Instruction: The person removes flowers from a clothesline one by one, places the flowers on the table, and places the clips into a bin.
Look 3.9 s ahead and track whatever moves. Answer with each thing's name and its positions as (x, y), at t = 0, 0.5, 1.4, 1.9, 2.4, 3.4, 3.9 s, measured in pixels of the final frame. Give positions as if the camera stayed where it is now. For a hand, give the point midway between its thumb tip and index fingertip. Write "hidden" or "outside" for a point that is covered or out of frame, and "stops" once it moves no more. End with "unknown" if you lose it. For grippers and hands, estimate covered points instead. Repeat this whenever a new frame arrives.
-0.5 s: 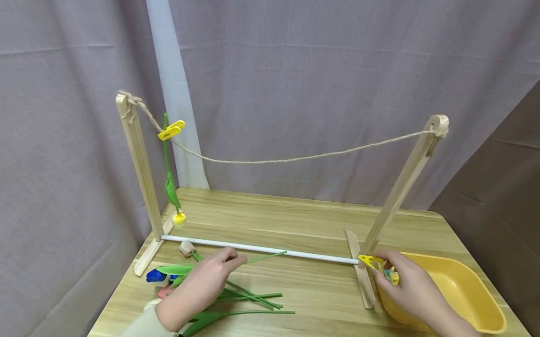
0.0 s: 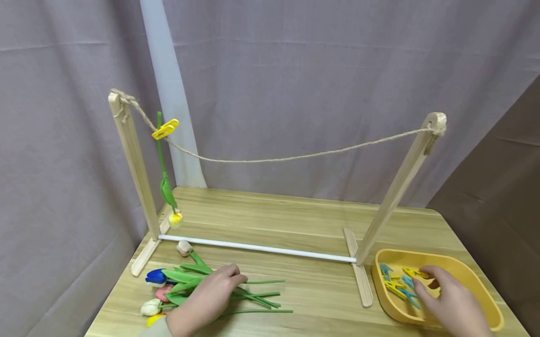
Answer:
blue tulip: (202, 280) (203, 286) (200, 291) stops
left hand: (250, 280) (243, 286) (251, 280) (253, 277) (244, 269) (176, 181) (177, 156)
right hand: (421, 275) (426, 277) (431, 270) (405, 267) (370, 265) (268, 207) (214, 164)

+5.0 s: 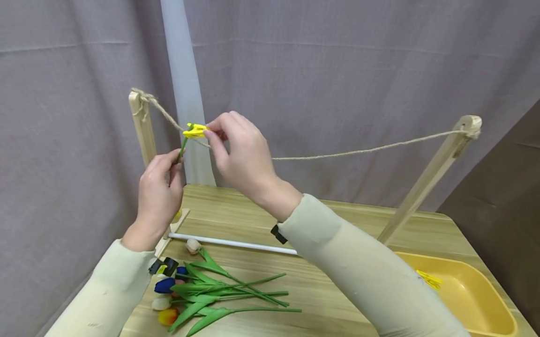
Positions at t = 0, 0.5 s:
pale yellow tulip: (176, 173) (180, 188)
yellow clothespin: (197, 131) (246, 146)
left hand: (191, 158) (199, 175)
right hand: (218, 133) (269, 150)

